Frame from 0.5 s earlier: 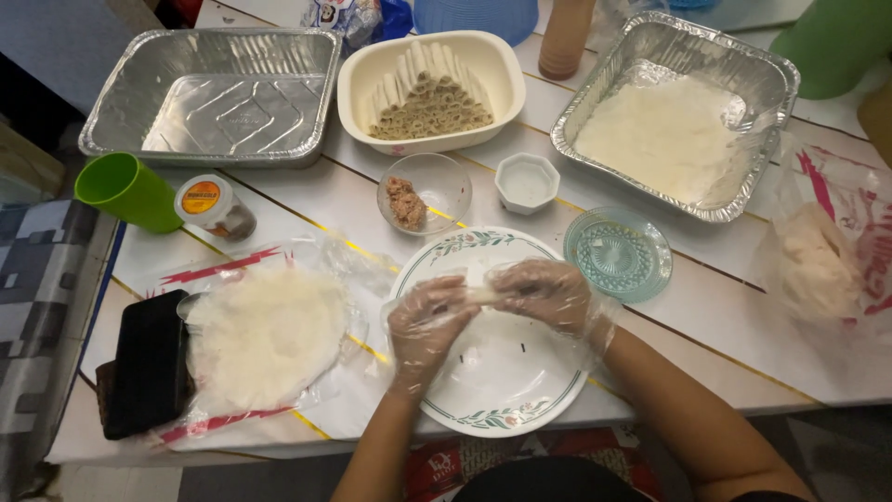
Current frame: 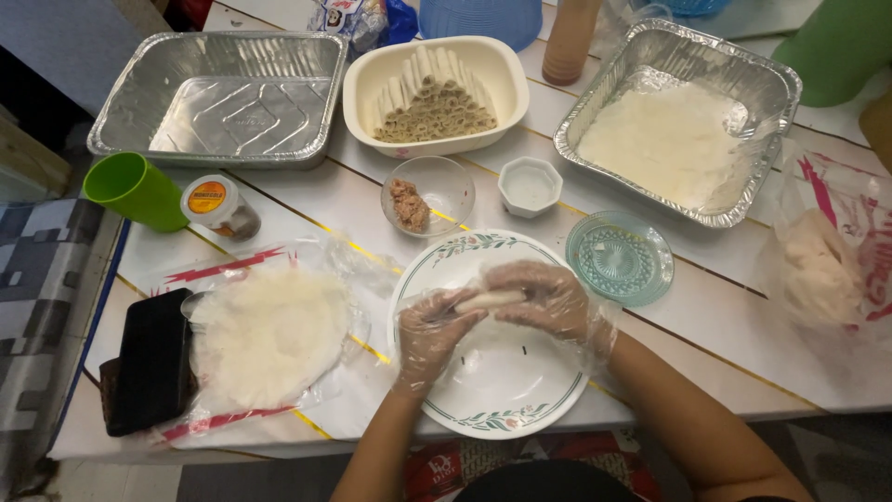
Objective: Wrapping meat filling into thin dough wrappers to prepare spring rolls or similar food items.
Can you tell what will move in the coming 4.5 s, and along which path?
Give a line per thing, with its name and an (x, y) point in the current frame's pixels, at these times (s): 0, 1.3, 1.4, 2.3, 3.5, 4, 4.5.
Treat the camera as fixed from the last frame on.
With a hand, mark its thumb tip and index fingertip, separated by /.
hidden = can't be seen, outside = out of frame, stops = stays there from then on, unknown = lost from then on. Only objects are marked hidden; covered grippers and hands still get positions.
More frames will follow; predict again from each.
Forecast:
right hand: (493, 312)/(486, 283) (492, 307)/(493, 261) (501, 296)/(507, 259) (487, 309)/(491, 291) (501, 301)/(498, 283) stops

